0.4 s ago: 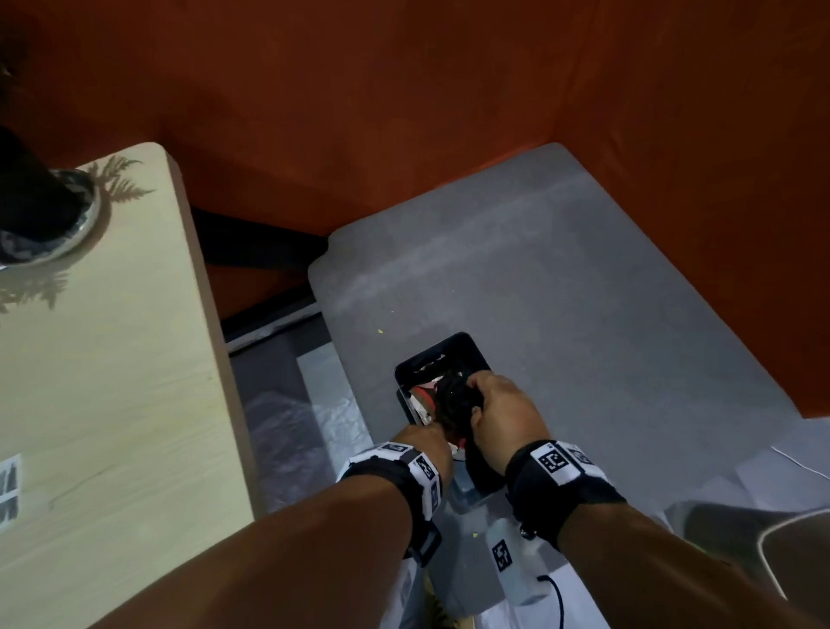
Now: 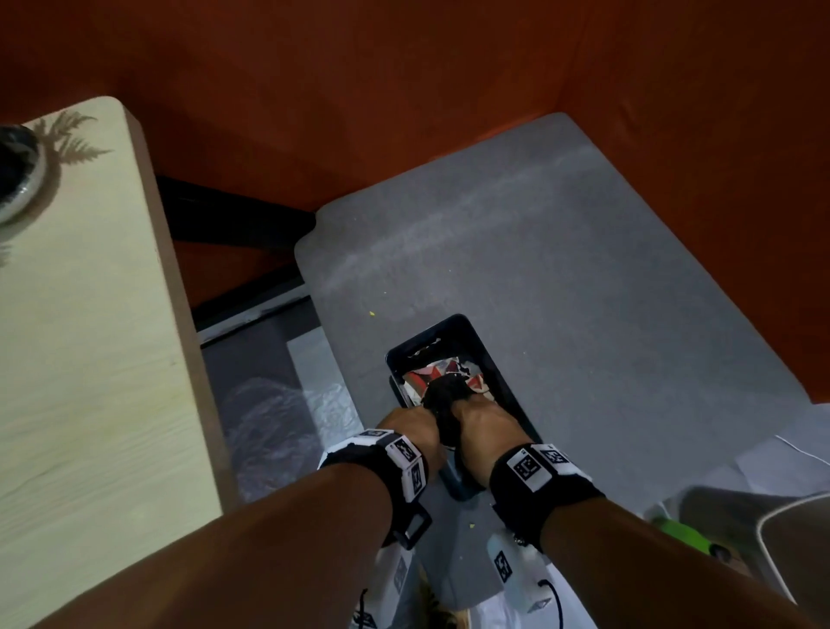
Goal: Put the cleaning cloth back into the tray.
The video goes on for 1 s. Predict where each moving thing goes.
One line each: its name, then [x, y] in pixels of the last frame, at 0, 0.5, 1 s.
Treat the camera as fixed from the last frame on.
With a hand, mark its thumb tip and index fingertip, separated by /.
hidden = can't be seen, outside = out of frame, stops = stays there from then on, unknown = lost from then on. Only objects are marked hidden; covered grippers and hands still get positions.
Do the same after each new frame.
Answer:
black cleaning cloth: [445, 397] [456, 417] [453, 410]
left hand: [436, 449]/[427, 443] [434, 447]/[425, 440] [427, 432]/[426, 428]
right hand: [461, 432]/[452, 416] [442, 460]/[441, 432] [450, 466]/[443, 434]

